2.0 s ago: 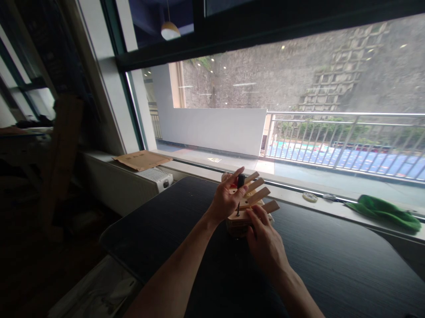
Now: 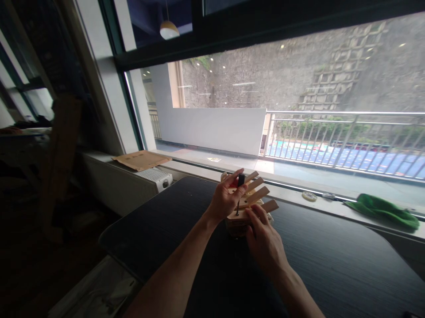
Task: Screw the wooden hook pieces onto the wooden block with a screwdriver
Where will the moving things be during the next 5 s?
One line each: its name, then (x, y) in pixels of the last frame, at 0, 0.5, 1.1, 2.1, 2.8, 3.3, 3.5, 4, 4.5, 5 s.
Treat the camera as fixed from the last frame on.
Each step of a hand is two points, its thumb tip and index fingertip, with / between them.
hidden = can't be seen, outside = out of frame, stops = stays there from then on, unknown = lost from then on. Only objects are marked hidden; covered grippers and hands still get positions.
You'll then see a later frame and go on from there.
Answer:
left hand: (247, 187)/(245, 171) (243, 184)/(245, 174) (247, 189)/(248, 175) (244, 185)/(251, 183) (248, 187)/(251, 178) (247, 190)/(251, 186) (249, 193)/(252, 188) (229, 217)/(226, 206) (237, 224)/(231, 214) (237, 223)/(231, 214)
right hand: (252, 227)/(245, 210) (253, 227)/(245, 210) (253, 228)/(245, 211) (253, 227)/(245, 210) (254, 226)/(247, 210) (248, 172)/(242, 171) (244, 179)/(239, 179) (242, 183)/(233, 173) (243, 182)/(239, 176) (245, 180)/(241, 177)

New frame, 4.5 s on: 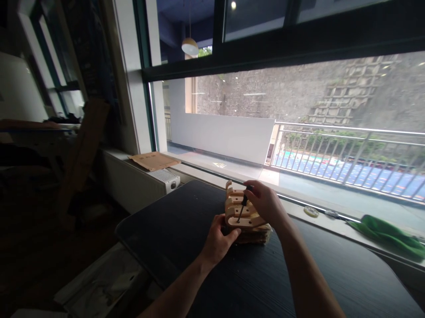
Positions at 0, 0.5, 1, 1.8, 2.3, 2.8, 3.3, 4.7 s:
right hand: (247, 192)/(243, 185) (248, 190)/(245, 187) (247, 190)/(247, 187) (244, 191)/(247, 193) (244, 190)/(248, 196) stops

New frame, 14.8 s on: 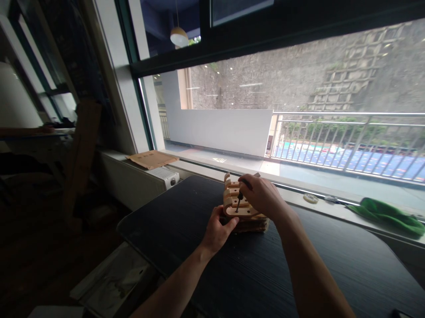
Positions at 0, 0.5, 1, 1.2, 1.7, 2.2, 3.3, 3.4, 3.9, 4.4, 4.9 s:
right hand: (242, 183)/(240, 185) (242, 183)/(242, 185) (245, 184)/(243, 188) (245, 182)/(247, 188) (244, 181)/(248, 188) (241, 184)/(242, 188) (238, 186)/(241, 192) (239, 184)/(245, 192) (241, 186)/(241, 188) (237, 186)/(237, 186) (243, 184)/(246, 188)

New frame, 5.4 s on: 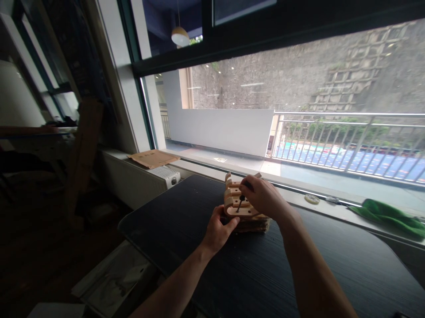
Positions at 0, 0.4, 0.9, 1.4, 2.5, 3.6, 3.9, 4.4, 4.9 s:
right hand: (242, 186)/(243, 189) (243, 184)/(243, 186) (245, 184)/(246, 188) (246, 185)/(247, 189) (244, 181)/(248, 190) (241, 183)/(245, 188) (242, 183)/(243, 185) (245, 182)/(244, 187) (246, 181)/(251, 189)

